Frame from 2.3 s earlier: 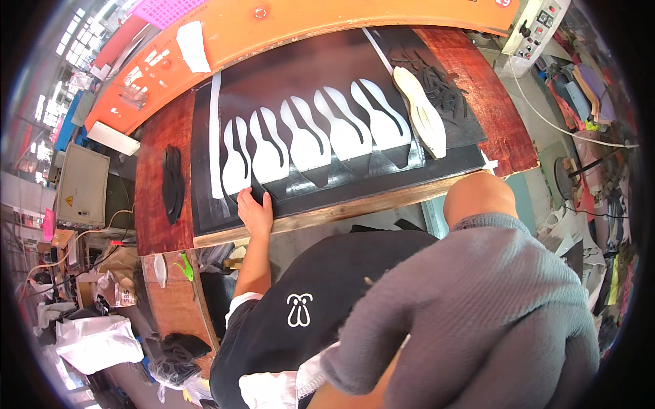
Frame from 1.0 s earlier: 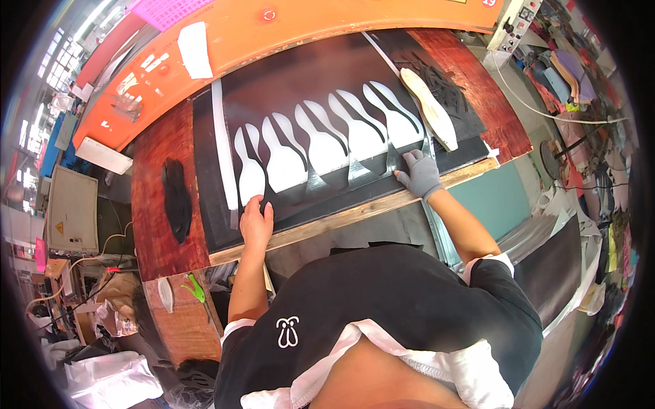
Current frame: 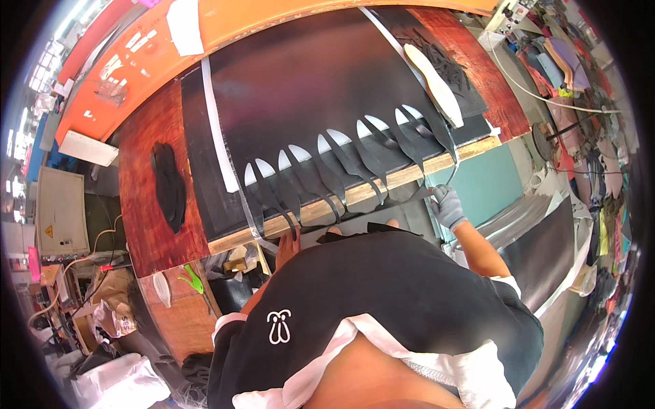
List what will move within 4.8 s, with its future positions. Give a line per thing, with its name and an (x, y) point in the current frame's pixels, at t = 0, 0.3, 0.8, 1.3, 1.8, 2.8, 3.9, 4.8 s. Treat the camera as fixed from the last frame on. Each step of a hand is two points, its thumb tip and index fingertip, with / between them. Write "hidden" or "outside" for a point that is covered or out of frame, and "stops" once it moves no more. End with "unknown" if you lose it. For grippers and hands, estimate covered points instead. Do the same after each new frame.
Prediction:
cream sole-shaped cutting die: (434, 84) (434, 84) (429, 84) (434, 80) (263, 93) (240, 113) (236, 112) (252, 112)
left hand: (301, 247)/(298, 228) (298, 254)/(299, 244) (245, 172)/(231, 161) (239, 185)/(234, 175) (250, 180)/(243, 170) (252, 182)/(249, 169) (223, 121)/(217, 112) (235, 68)/(235, 65)
right hand: (433, 202)/(431, 191) (442, 172)/(443, 161) (421, 90)/(432, 82) (430, 74)/(424, 73) (253, 83)/(254, 86) (225, 119)/(248, 95) (254, 137)/(264, 105) (270, 158)/(272, 118)

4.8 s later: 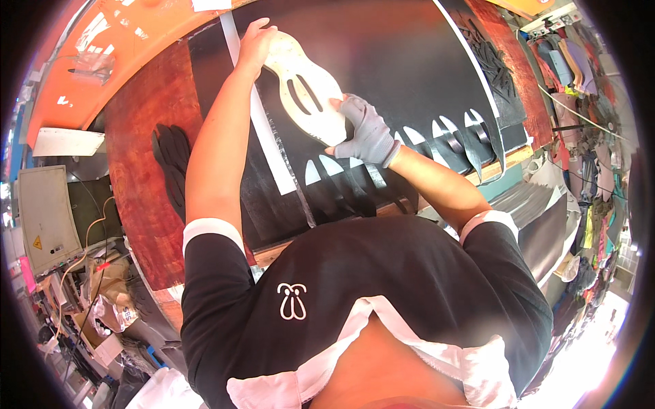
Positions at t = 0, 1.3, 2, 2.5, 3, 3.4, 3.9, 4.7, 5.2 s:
cream sole-shaped cutting die: (305, 90) (264, 64) (271, 59) (272, 55) (277, 52) (277, 49) (279, 50) (275, 53) (329, 233)
left hand: (273, 27)/(268, 22) (240, 11)/(246, 6) outside outside outside outside outside/(258, 2) outside/(242, 0) (239, 158)/(228, 145)
right hand: (331, 151)/(334, 102) (288, 122)/(291, 83) (299, 120)/(298, 66) (300, 121)/(299, 68) (306, 122)/(303, 67) (309, 118)/(306, 66) (311, 118)/(308, 64) (303, 121)/(302, 69) (452, 128)/(463, 112)

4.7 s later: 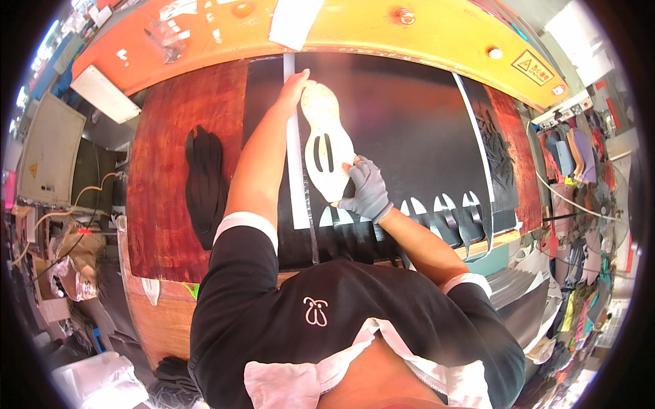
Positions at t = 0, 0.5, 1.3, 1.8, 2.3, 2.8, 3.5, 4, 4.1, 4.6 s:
cream sole-shaped cutting die: (326, 142) (336, 290) (336, 290) (336, 290) (336, 290) (336, 290) (336, 290) (336, 290) (336, 290) (336, 283)
red wooden sliding press table with black mat: (374, 153) (374, 153) (395, 199) (411, 187) (398, 171) (401, 213) (403, 261) (380, 279) stops
left hand: (307, 70)/(306, 74) (282, 220)/(276, 208) (289, 240)/(282, 245) (281, 219)/(276, 219) (267, 204)/(259, 207) (301, 277)/(295, 280) (320, 331)/(314, 331) (327, 338)/(322, 330) (328, 338)/(323, 330) (329, 337)/(329, 328)
right hand: (336, 205)/(346, 166) (444, 226)/(456, 215) (476, 200)/(473, 195) (454, 189)/(452, 188) (428, 191)/(429, 191) (446, 235)/(451, 230) (452, 315)/(456, 310) (428, 303)/(444, 287) (402, 309)/(418, 287) (318, 295)/(344, 264)

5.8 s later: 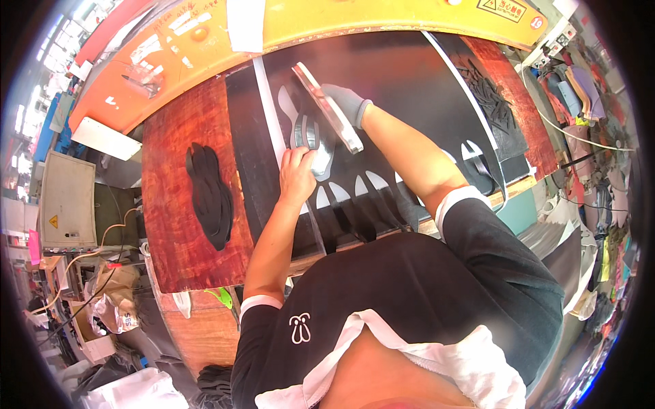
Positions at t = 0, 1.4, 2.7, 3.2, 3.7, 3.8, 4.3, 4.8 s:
cream sole-shaped cutting die: (329, 107) (346, 115) (347, 110) (350, 108) (350, 105) (352, 107) (345, 100) (345, 100)
red wooden sliding press table with black mat: (358, 133) (358, 133) (358, 133) (358, 133) (358, 133) (358, 133) (358, 133) (369, 124)
left hand: (307, 166)/(314, 152) (309, 81)/(299, 70) (316, 61)/(312, 58) (326, 60)/(320, 56) (327, 61)/(317, 55) (326, 60)/(315, 54) (298, 97)/(290, 83) (310, 226)/(305, 226)
right hand: (315, 90)/(314, 98) (373, 169)/(378, 130) (371, 165)/(373, 130) (372, 163)/(374, 129) (382, 152)/(381, 122) (387, 146)/(385, 121) (422, 166)/(420, 154) (438, 174)/(441, 173)

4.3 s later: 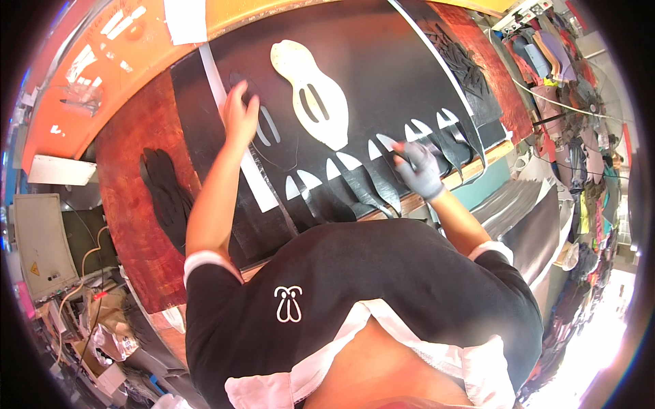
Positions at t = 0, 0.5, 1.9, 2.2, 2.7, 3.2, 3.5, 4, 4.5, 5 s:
cream sole-shaped cutting die: (311, 95) (311, 95) (311, 95) (311, 95) (311, 95) (311, 95) (362, 224) (370, 221) (374, 220) (409, 211)
red wooden sliding press table with black mat: (333, 112) (350, 128) (364, 145) (372, 175) (390, 230) (392, 241) stops
left hand: (255, 97)/(244, 82) (289, 235)/(284, 235) (261, 213)/(251, 213) (308, 258)/(304, 268) (374, 344)/(374, 351) (379, 312)/(374, 310) (377, 287)/(366, 281) (383, 288)/(384, 274) (391, 283)/(395, 274) (382, 285)/(388, 278)
right hand: (399, 161)/(397, 148) (416, 165)/(419, 163) (423, 131)/(420, 127) (457, 146)/(456, 149) (489, 229)/(491, 232) (414, 262)/(421, 222) (380, 281)/(394, 238) (397, 266)/(393, 234) (395, 247)/(388, 232) (428, 232)/(416, 225)

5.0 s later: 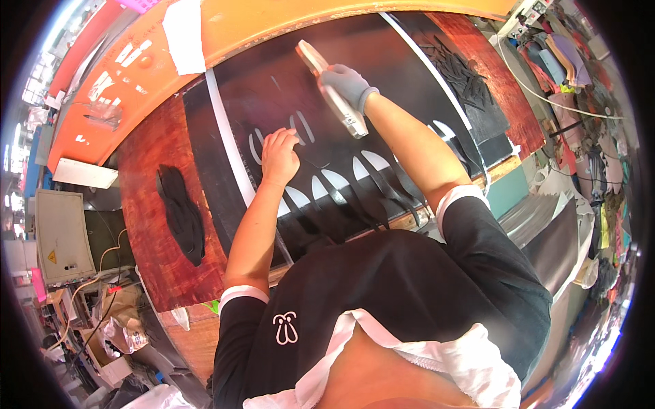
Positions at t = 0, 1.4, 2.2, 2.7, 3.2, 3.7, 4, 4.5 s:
cream sole-shaped cutting die: (332, 89) (337, 101) (337, 75) stops
red wooden sliding press table with black mat: (322, 128) (322, 128) (327, 120) (347, 109) (359, 128) (352, 135) (350, 134) (366, 205)
left hand: (289, 150)/(295, 141) (299, 50)/(294, 49) (255, 179)/(235, 160) (247, 181)/(244, 192) (240, 153)/(238, 164) (236, 161)/(235, 168) (243, 165)/(240, 173) (282, 267)/(280, 274)
right hand: (319, 78)/(319, 82) (371, 143)/(377, 119) (435, 167)/(439, 161) (420, 143)/(423, 141) (473, 115)/(471, 111) (463, 129)/(463, 133) (465, 129)/(464, 132) (475, 224)/(474, 227)

